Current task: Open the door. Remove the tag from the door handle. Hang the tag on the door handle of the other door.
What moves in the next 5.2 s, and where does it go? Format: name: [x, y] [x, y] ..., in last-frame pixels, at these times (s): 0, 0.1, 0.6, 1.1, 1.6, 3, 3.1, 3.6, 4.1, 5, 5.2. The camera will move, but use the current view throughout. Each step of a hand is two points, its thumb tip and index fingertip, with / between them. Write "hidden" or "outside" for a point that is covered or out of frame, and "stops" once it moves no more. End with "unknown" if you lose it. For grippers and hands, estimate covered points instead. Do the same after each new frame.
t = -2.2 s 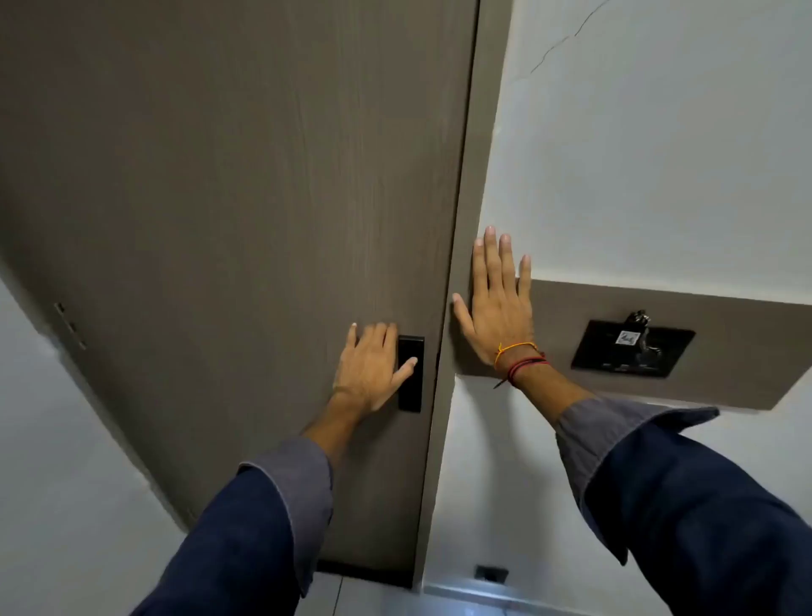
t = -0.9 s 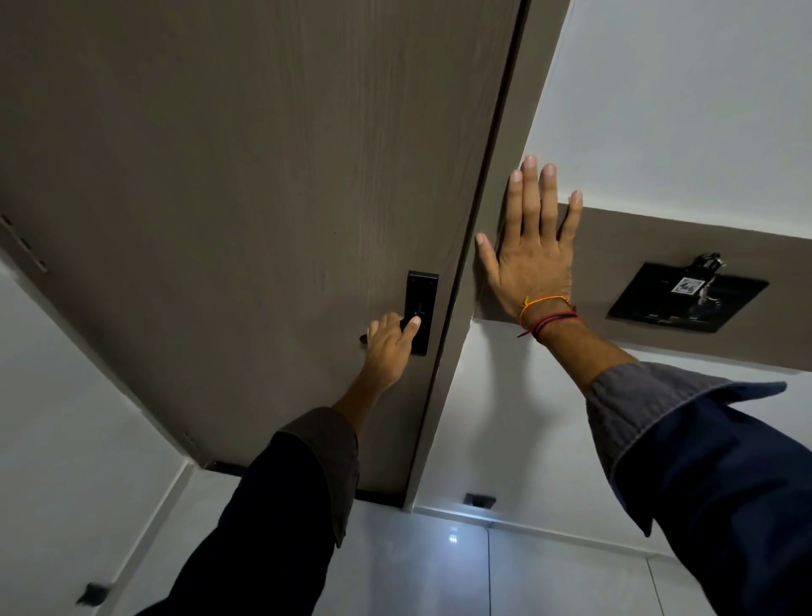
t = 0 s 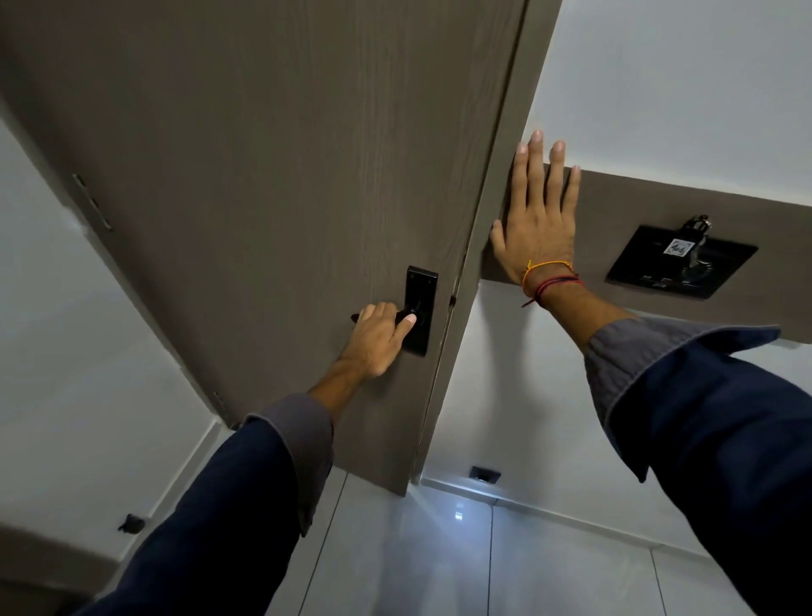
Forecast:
brown wooden door with black lever handle: [311, 213] [312, 215] [289, 231] [271, 249] [288, 252] [326, 253] [324, 250] [352, 257] [408, 357] stops
white do-not-disturb tag: hidden hidden hidden hidden hidden [369, 330] [354, 322] [468, 324] [688, 393] outside outside
left hand: [408, 316]/[395, 329] [404, 322]/[391, 332] [381, 362]/[358, 355] [367, 369]/[322, 366] [410, 272]/[310, 205] [406, 257]/[312, 210] [407, 257]/[309, 212] [421, 265]/[381, 210] [644, 403]/[643, 400] outside outside
right hand: [507, 220]/[533, 148] [510, 227]/[532, 150] [498, 229]/[518, 154] [473, 214]/[491, 134] [409, 240]/[419, 159] [356, 293]/[328, 305] [351, 290]/[329, 301] [446, 263]/[449, 266] [679, 314]/[681, 315] outside outside

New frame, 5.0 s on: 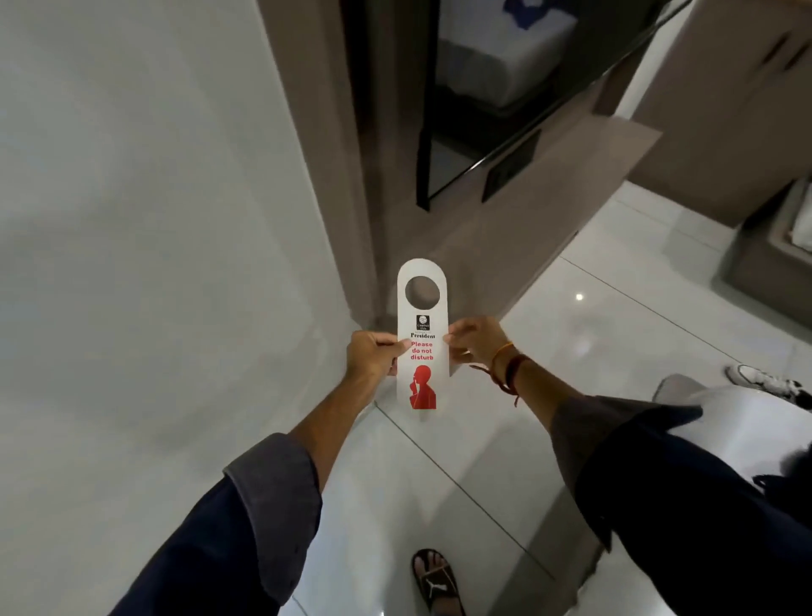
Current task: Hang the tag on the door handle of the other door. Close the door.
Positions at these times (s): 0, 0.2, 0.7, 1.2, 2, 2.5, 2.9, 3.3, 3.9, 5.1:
white do-not-disturb tag: [422, 335] [438, 320] [437, 315] [420, 333] hidden hidden hidden hidden hidden hidden
left hand: [409, 345]/[405, 346] [427, 321]/[422, 324] [424, 318]/[420, 321] [361, 347]/[356, 321] unknown
right hand: [448, 342]/[448, 338] [464, 329]/[463, 323] [460, 316]/[458, 316] [402, 329]/[404, 316] unknown

